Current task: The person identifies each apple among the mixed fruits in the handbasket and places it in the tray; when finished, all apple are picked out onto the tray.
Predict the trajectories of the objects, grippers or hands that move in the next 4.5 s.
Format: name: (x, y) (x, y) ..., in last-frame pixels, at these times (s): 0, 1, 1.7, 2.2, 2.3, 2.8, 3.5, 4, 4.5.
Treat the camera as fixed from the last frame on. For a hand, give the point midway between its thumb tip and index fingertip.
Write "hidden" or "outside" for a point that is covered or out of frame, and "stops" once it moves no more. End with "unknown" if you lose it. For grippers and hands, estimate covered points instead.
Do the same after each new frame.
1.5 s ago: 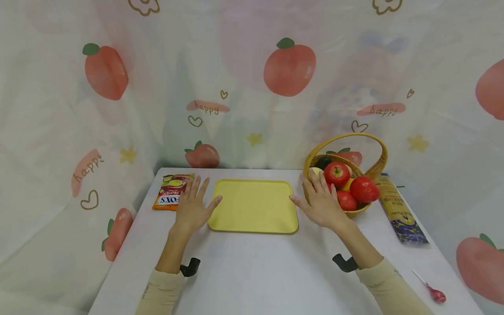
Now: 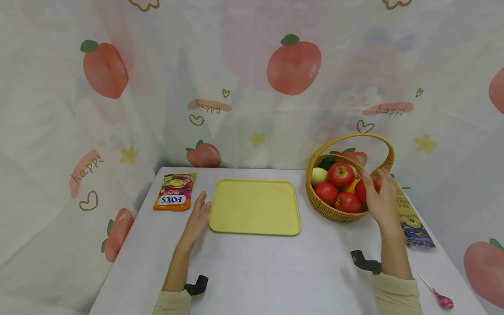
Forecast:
red apple: (366, 191) (368, 191) (367, 190) (365, 189) (365, 189) (360, 185) (339, 180) (325, 183) (308, 178)
left hand: (217, 196) (217, 210) stops
right hand: (381, 172) (392, 186) (390, 182) (387, 181) (386, 181) (381, 176) (356, 171) (340, 172) (324, 170)

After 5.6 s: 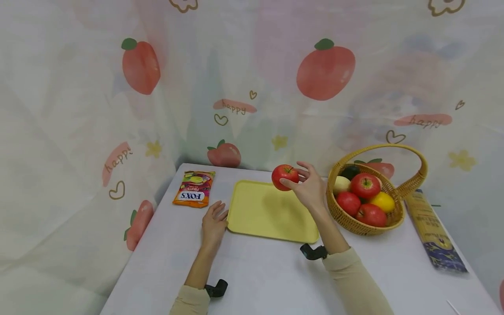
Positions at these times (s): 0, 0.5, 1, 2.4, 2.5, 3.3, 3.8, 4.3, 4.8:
red apple: (285, 178) (270, 177) (257, 178) (246, 187) stops
right hand: (298, 170) (282, 169) (268, 171) (261, 182) (263, 180) (298, 171) (341, 165) (381, 162) (385, 170)

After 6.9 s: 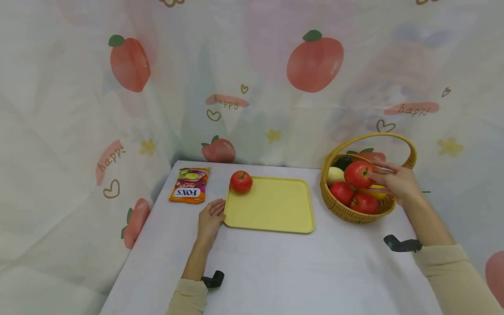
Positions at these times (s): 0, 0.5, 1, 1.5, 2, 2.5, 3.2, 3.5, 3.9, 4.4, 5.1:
red apple: (359, 174) (352, 178) (337, 180) (316, 181) (298, 179) (285, 178) (273, 180) (271, 182) (269, 184) stops
right hand: (378, 167) (369, 169) (353, 173) (332, 173) (313, 172) (301, 171) (287, 174) (285, 175) (282, 177) (282, 175) (290, 170)

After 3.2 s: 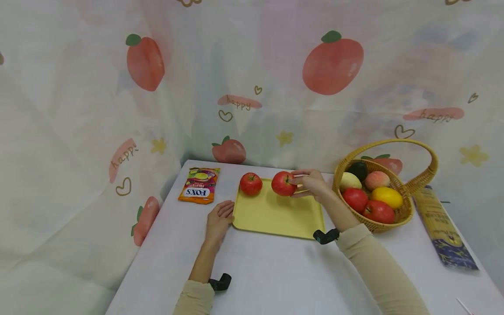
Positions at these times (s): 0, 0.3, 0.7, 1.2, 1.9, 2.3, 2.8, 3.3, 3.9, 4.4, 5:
right hand: (298, 177) (296, 179) (293, 180) (293, 179) (301, 174) (312, 173) (333, 173) (352, 176) (374, 180) (386, 189) (384, 196)

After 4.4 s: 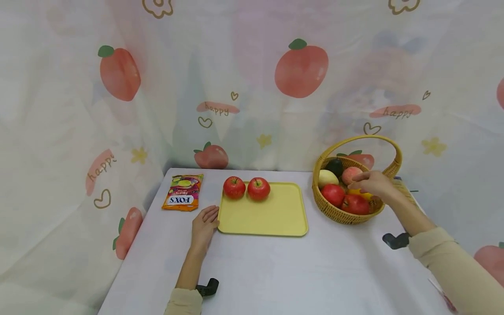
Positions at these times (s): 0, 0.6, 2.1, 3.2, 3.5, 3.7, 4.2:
red apple: (355, 205) (355, 205) (358, 203) (350, 189) (341, 186) (337, 185) (324, 182)
right hand: (359, 183) (358, 190) (360, 191) (359, 174) (352, 171) (348, 169) (338, 170)

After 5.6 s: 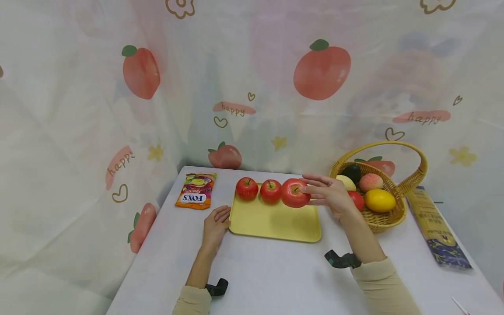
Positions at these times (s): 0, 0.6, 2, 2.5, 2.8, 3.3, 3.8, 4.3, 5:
red apple: (295, 192) (275, 200) (252, 209) (248, 210) stops
right hand: (313, 181) (292, 188) (267, 198) (262, 199) (262, 202) (273, 193) (296, 184) (322, 180) (356, 175)

